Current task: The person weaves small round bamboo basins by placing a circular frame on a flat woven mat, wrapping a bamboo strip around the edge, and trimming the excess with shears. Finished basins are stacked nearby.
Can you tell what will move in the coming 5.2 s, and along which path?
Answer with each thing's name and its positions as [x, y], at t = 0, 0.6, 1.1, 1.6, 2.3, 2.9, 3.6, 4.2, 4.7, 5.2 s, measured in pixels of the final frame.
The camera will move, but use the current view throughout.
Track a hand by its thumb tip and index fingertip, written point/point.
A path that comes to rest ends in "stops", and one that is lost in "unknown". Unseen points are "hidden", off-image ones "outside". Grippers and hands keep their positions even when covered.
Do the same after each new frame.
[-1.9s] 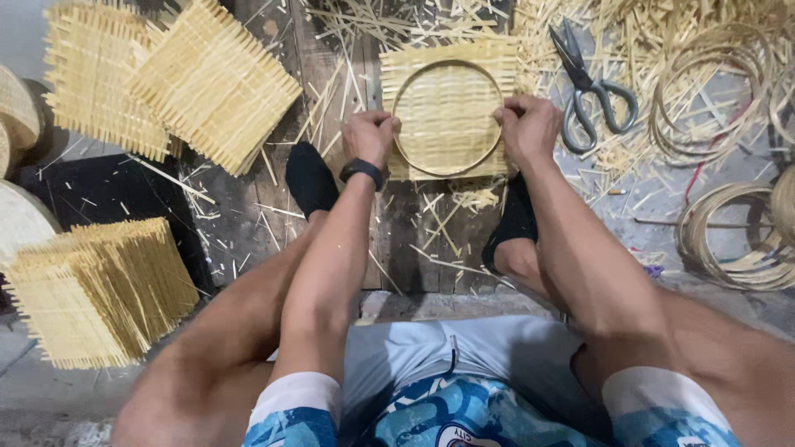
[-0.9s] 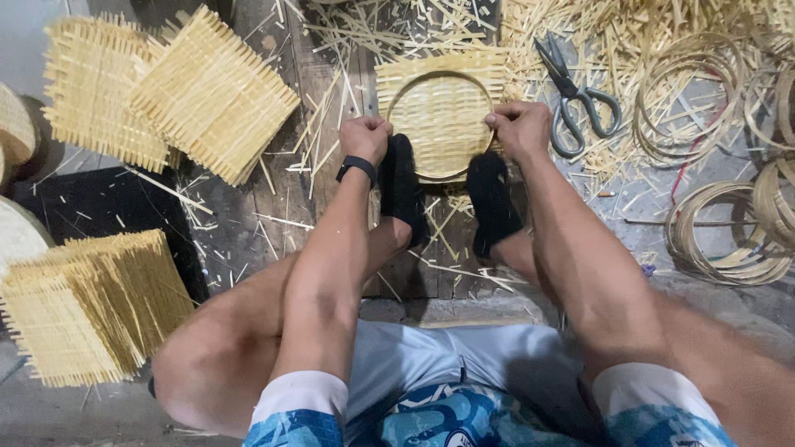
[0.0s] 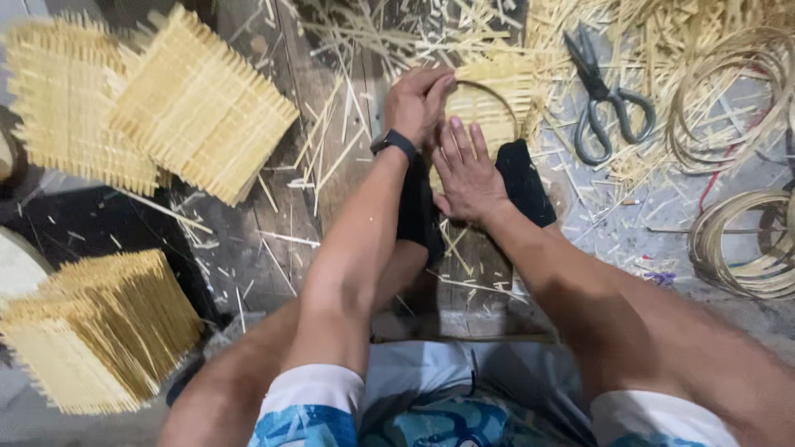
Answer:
large metal shears: [602, 96] [602, 96] [602, 96] [602, 96] [602, 96] [602, 96] [593, 125] [556, 168] [558, 153] [558, 149]
round dark wooden mold: hidden hidden hidden hidden [472, 161] [478, 161] [485, 156] [490, 156] stops
woven bamboo mat: [478, 118] [458, 148] [453, 145] [444, 139] [471, 161] [477, 160] [484, 153] hidden hidden hidden
thin bamboo hoop: [470, 134] [458, 151] [453, 149] [444, 141] hidden hidden hidden hidden hidden hidden
left hand: [448, 81]/[450, 74] [446, 90]/[441, 92] [422, 84]/[417, 88] [391, 108]/[393, 110] [459, 209]/[473, 205] [383, 167]/[382, 157] [491, 195]/[485, 128] [509, 181]/[482, 122] [498, 192]/[491, 122] [514, 188]/[478, 127]
right hand: [436, 198]/[439, 146] [474, 75]/[482, 94] [478, 76]/[477, 118] [500, 65]/[495, 87] [559, 174]/[564, 157] [453, 201]/[450, 149] [598, 171]/[616, 147] [546, 186]/[578, 188] [566, 168]/[590, 161] [562, 169]/[588, 154]

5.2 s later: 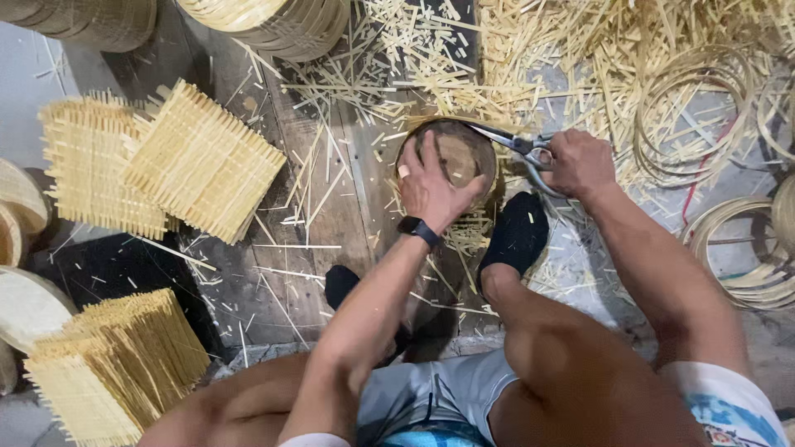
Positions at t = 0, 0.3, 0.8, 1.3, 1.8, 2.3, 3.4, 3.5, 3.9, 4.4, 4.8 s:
large metal shears: [523, 148] [513, 141] [513, 143] [516, 145] [513, 143] [504, 140] [506, 144] [509, 145] [509, 147] [513, 131] [573, 110]
round dark wooden mold: [447, 165] [445, 166] [438, 168] [435, 167] [438, 169] [434, 167] [436, 173] [436, 176] [438, 179] [440, 181] [448, 177]
left hand: [474, 188]/[432, 134] [464, 197]/[441, 134] [460, 197]/[439, 136] [463, 200]/[427, 139] [452, 208]/[440, 141] [461, 203]/[427, 145] [447, 216]/[438, 149] [450, 215]/[443, 151] [436, 223]/[454, 166] [429, 225]/[462, 168] [422, 144]/[403, 128]
right hand: [528, 167]/[555, 150] [531, 157]/[553, 139] [531, 159]/[552, 149] [530, 154]/[551, 142] [531, 151]/[551, 141] [515, 159]/[548, 142] [523, 162]/[548, 157] [524, 148]/[546, 140] [526, 152]/[550, 145] [521, 156]/[557, 154] [555, 144]/[580, 123]

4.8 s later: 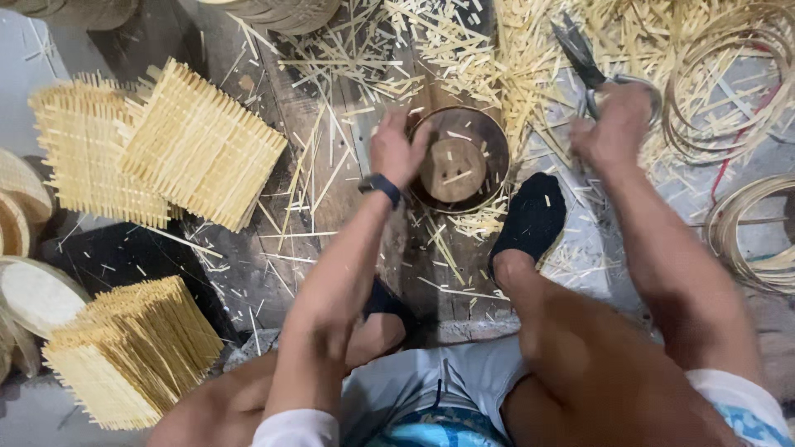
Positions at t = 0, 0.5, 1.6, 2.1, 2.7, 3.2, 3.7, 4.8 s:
round dark wooden mold: [457, 159] [460, 165] [457, 148] [453, 140] [493, 155] [539, 157] [540, 154] [448, 125]
woven bamboo mat: hidden hidden hidden hidden [432, 142] [430, 137] [414, 67] outside
thin bamboo hoop: [457, 159] [461, 164] [457, 149] [453, 142] [432, 142] [430, 137] [414, 67] outside
left hand: [429, 124]/[409, 106] [440, 127]/[436, 116] [426, 188]/[434, 190] [428, 187]/[420, 168] [384, 133]/[392, 144] [395, 178]/[381, 155] [379, 131]/[391, 114] [265, 91]/[242, 46]
right hand: [575, 119]/[603, 95] [496, 136]/[504, 135] [503, 176]/[505, 178] [497, 160]/[521, 138] [512, 165]/[501, 135] [562, 171]/[550, 139] [560, 170]/[550, 139] [476, 132]/[465, 122]

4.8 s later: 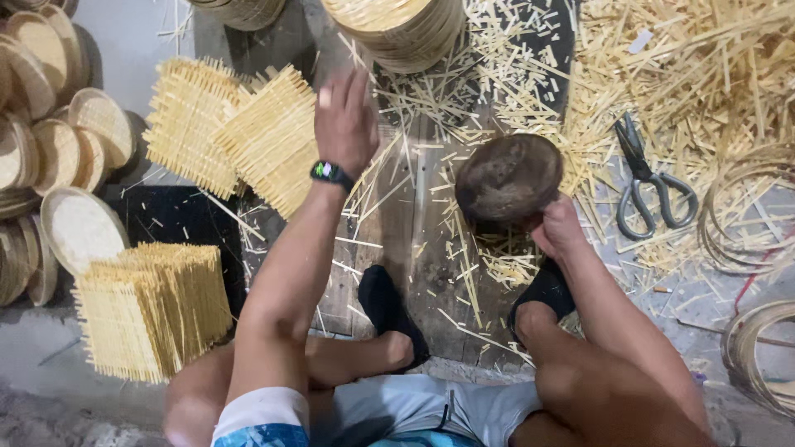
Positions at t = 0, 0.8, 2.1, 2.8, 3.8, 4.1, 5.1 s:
woven bamboo mat: [280, 139] [273, 122] [505, 193] [518, 184] stops
thin bamboo hoop: hidden hidden hidden outside [589, 293] [583, 334] [535, 250]
left hand: [362, 111]/[361, 72] [286, 153]/[287, 148] [449, 196]/[438, 190] [433, 192]/[413, 176] [508, 239]/[549, 242] [524, 211]/[563, 267] [454, 165]/[443, 196]
right hand: [533, 191]/[523, 181] [551, 224]/[545, 216] [542, 199]/[563, 189] [742, 236]/[745, 237] [626, 230]/[641, 216] [525, 280]/[544, 268] [650, 200]/[624, 231]

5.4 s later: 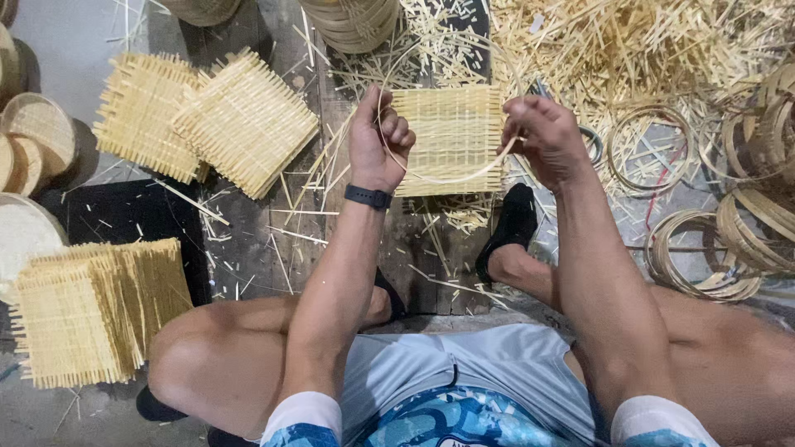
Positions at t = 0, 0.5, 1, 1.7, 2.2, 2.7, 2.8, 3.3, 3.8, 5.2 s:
woven bamboo mat: [445, 140] [445, 140] [445, 140] [445, 140] [445, 140] [471, 129] [471, 129] [455, 151] [464, 154] [469, 159]
thin bamboo hoop: [447, 118] [450, 156] [450, 149] [450, 154] [449, 159] [463, 145] [462, 146] [453, 158] [461, 160] hidden
left hand: [369, 87]/[384, 103] [404, 155]/[400, 153] [407, 151]/[403, 144] [407, 158]/[400, 153] [405, 149]/[399, 148] [449, 109]/[449, 108] [450, 108]/[450, 108] [449, 116]/[446, 122] [440, 110]/[430, 98] [458, 200]/[471, 185]
right hand: [520, 104]/[511, 109] [494, 151]/[498, 141] [492, 145]/[495, 140] [493, 149]/[497, 143] [486, 153]/[496, 142] [434, 198]/[436, 167] [436, 198]/[439, 165] [468, 114]/[468, 123] [447, 91]/[449, 117] [561, 194]/[563, 188]

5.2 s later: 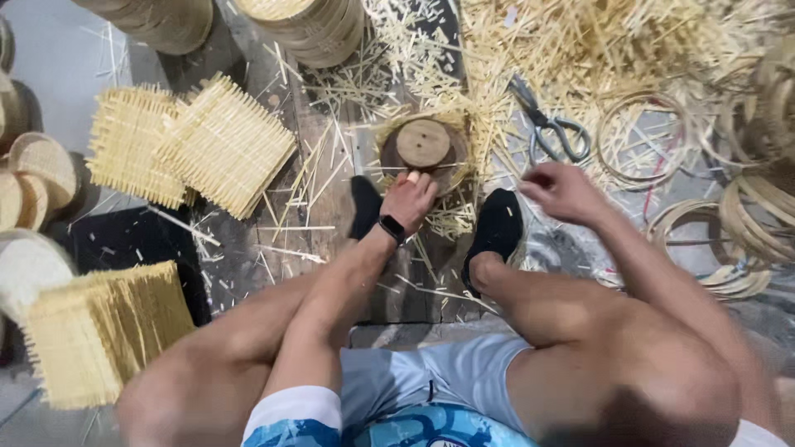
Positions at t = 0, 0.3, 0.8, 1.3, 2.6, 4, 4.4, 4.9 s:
large metal shears: [544, 122] [544, 122] [544, 122] [547, 140] [497, 166] [491, 155] [489, 157] [483, 154]
round dark wooden mold: [424, 153] [421, 162] [431, 167] [433, 168] [428, 167] [423, 168] stops
left hand: [421, 197]/[431, 180] [382, 188]/[380, 178] [368, 173]/[361, 165] [448, 196]/[428, 141] [449, 191]/[422, 141] [434, 205]/[428, 146] [445, 198]/[408, 145] [439, 192]/[414, 139]
right hand: [520, 185]/[526, 177] [411, 198]/[406, 139] [410, 185]/[408, 145] [551, 173]/[572, 157] [504, 174]/[526, 168] [498, 162]/[521, 153] [499, 158]/[517, 150] [503, 169]/[518, 154]

